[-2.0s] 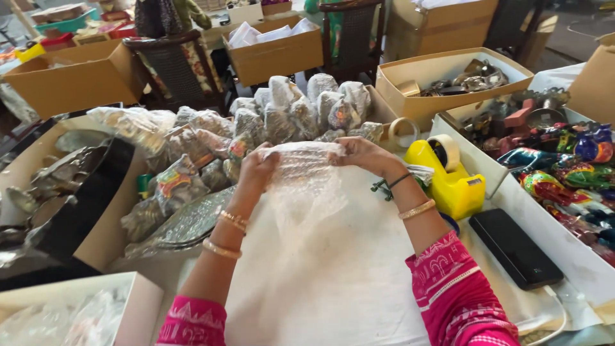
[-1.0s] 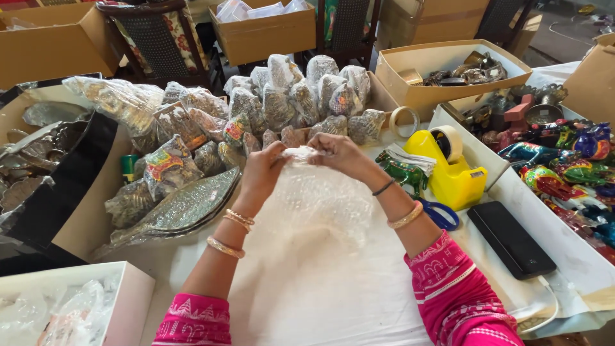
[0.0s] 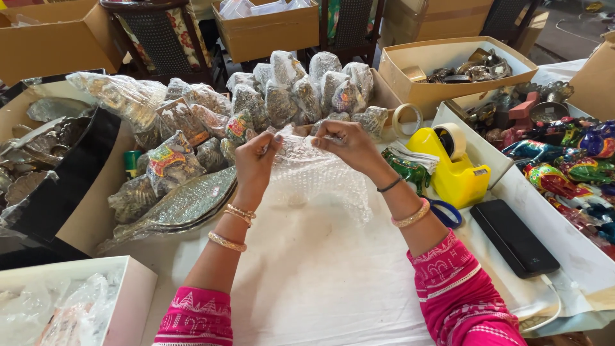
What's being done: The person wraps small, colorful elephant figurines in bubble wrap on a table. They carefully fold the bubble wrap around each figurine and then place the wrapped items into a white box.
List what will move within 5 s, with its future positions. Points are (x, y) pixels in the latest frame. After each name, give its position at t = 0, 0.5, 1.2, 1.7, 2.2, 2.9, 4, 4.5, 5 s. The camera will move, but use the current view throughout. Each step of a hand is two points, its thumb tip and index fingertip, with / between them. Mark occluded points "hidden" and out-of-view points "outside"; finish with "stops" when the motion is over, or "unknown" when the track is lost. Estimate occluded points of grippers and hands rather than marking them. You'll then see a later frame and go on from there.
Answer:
clear bubble wrap sheet: (315, 178) (317, 174) (317, 185) (250, 166) (275, 187) (314, 194) (313, 199) (306, 213) (300, 210)
left hand: (281, 137)/(275, 148) (276, 133)/(279, 142) (263, 131)/(264, 135) (250, 130)/(255, 135) (277, 138)/(280, 143) (261, 124)/(250, 118) (271, 139)/(264, 145) (275, 155)/(270, 148) (259, 155)/(258, 147)
right hand: (313, 143)/(321, 143) (326, 135)/(331, 137) (334, 135)/(345, 133) (346, 123)/(349, 120) (308, 169)/(316, 161) (326, 146)/(322, 145) (336, 144)/(334, 142) (332, 174)/(333, 166) (333, 184)/(337, 174)

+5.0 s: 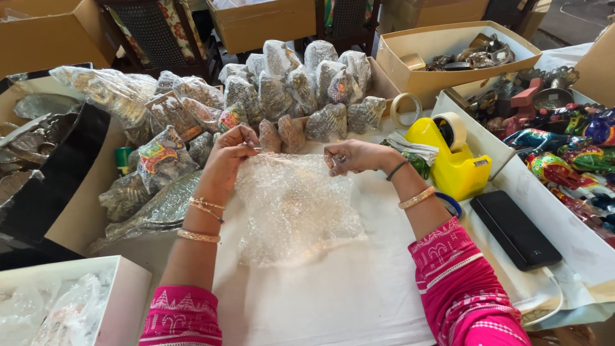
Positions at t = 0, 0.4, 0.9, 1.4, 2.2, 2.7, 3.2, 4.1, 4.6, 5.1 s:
clear bubble wrap sheet: (298, 205) (315, 211) (329, 195) (327, 200) (326, 201) (329, 190) (325, 186) (326, 190) (330, 190) (326, 200)
left hand: (254, 150)/(254, 142) (233, 142)/(240, 139) (354, 219)/(350, 184) (358, 222)/(360, 193) (359, 232)/(353, 219) (347, 213)/(352, 190) (333, 206)/(332, 192) (354, 231)/(355, 224) (340, 212)/(348, 190) (328, 220)/(326, 206)
right hand: (330, 178)/(335, 168) (343, 177)/(343, 168) (354, 137)/(359, 135) (336, 145)/(335, 142) (328, 158)/(330, 152) (348, 133)/(345, 129) (360, 195)/(349, 173) (359, 197)/(348, 171) (357, 195)/(349, 169) (371, 184)/(358, 162)

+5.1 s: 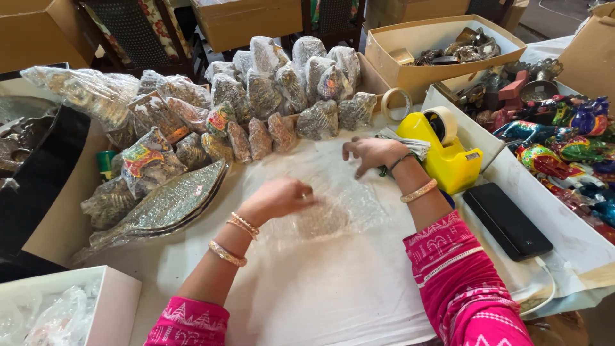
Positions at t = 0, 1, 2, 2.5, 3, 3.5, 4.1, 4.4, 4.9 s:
clear bubble wrap sheet: (315, 200) (314, 206) (316, 206) (311, 205) (291, 212) (297, 218) stops
green painted animal figurine: (396, 163) (396, 163) (396, 163) (396, 163) (390, 162) (366, 148) (302, 171) (302, 170) (291, 177)
white wiping cloth: (410, 145) (410, 145) (410, 145) (410, 145) (410, 145) (410, 145) (410, 145) (377, 159) (285, 171)
left hand: (318, 220)/(316, 206) (303, 191)/(286, 164) (286, 172)/(277, 155) (262, 159)/(263, 160) (253, 149)/(259, 153) (279, 157)/(283, 158) (296, 163)/(297, 158) (297, 162)/(297, 158) (305, 176)/(301, 166)
right hand: (359, 182)/(347, 160) (306, 174)/(306, 151) (312, 167)/(311, 147) (322, 141)/(328, 130) (372, 169)/(378, 144) (361, 165)/(354, 128) (352, 145)/(354, 129) (361, 143)/(364, 136) (280, 152)/(283, 140)

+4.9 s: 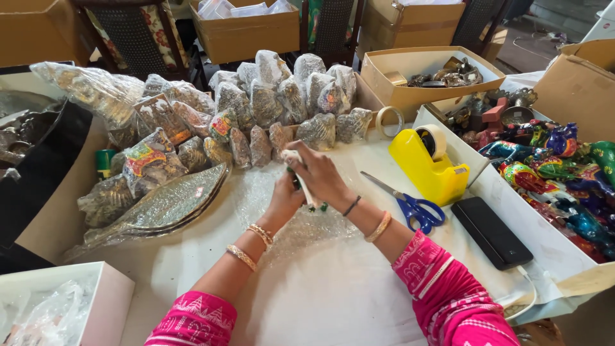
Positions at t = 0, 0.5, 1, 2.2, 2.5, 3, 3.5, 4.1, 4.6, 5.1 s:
clear bubble wrap sheet: (306, 221) (306, 221) (306, 221) (306, 221) (306, 221) (306, 221) (314, 222) (313, 219) (330, 216) (329, 217)
green painted animal figurine: (300, 183) (297, 174) (297, 150) (284, 142) (289, 157) (311, 179) (310, 195) (314, 193) (320, 191) (321, 190)
white wiping cloth: (301, 175) (302, 175) (324, 161) (333, 145) (383, 158) (393, 161) stops
left hand: (308, 183)/(305, 174) (310, 177)/(303, 167) (304, 156)/(294, 149) (276, 142)/(263, 136) (283, 154)/(267, 143) (292, 163)/(282, 160) (261, 183)/(262, 170) (261, 181)/(255, 175) (298, 172)/(294, 170) (295, 184)/(295, 171)
right hand: (289, 158)/(292, 147) (299, 155)/(290, 144) (331, 150)/(321, 141) (336, 143)/(340, 149) (381, 152)/(388, 147) (314, 196)/(304, 166) (314, 199)/(304, 186) (318, 199)/(302, 184) (319, 199)/(304, 182) (317, 199)/(307, 178)

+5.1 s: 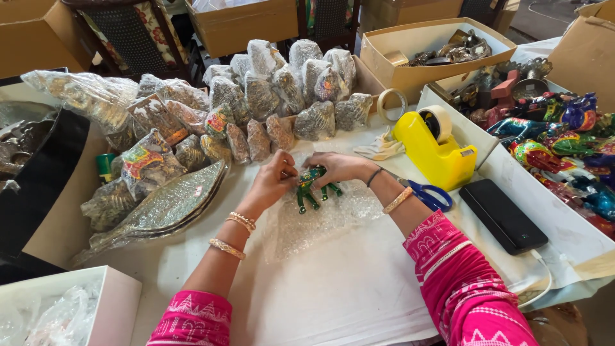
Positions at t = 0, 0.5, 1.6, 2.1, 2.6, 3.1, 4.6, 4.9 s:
green painted animal figurine: (312, 183) (315, 184) (313, 189) (319, 188) (317, 189) (319, 190) stops
left hand: (291, 177)/(291, 164) (280, 164)/(272, 159) (302, 192)/(294, 181) (306, 194)/(303, 185) (306, 193)/(303, 186) (305, 198)/(304, 190) (282, 223)/(289, 213) (298, 206)/(305, 202)
right hand: (315, 191)/(303, 170) (319, 189)/(304, 176) (318, 190)/(302, 179) (326, 162)/(318, 129) (340, 189)/(332, 186) (338, 191)/(334, 190) (313, 195)/(297, 186) (314, 196)/(300, 187)

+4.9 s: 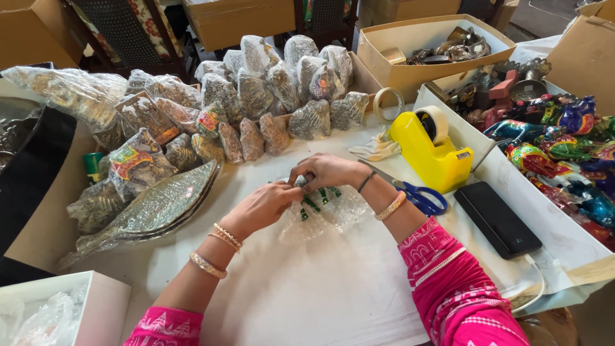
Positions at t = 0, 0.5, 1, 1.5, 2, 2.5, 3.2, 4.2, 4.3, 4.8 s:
clear bubble wrap sheet: (323, 210) (332, 205) (335, 201) stops
green painted animal figurine: (312, 194) (316, 195) (318, 192) (319, 189) (321, 194) stops
left hand: (290, 206)/(297, 201) (297, 190)/(300, 185) (302, 189)/(312, 170) (307, 191)/(305, 173) (310, 189)/(302, 178) (315, 186)/(306, 175) (315, 186)/(307, 176) (313, 186)/(308, 177) (312, 185)/(311, 174) (313, 186)/(321, 175)
right hand: (307, 195)/(292, 186) (308, 192)/(299, 177) (303, 177)/(300, 171) (323, 188)/(305, 160) (324, 188)/(320, 173) (333, 182)/(325, 171) (346, 166)/(352, 146) (327, 172)/(325, 172) (326, 171)/(324, 170) (326, 173)/(322, 157)

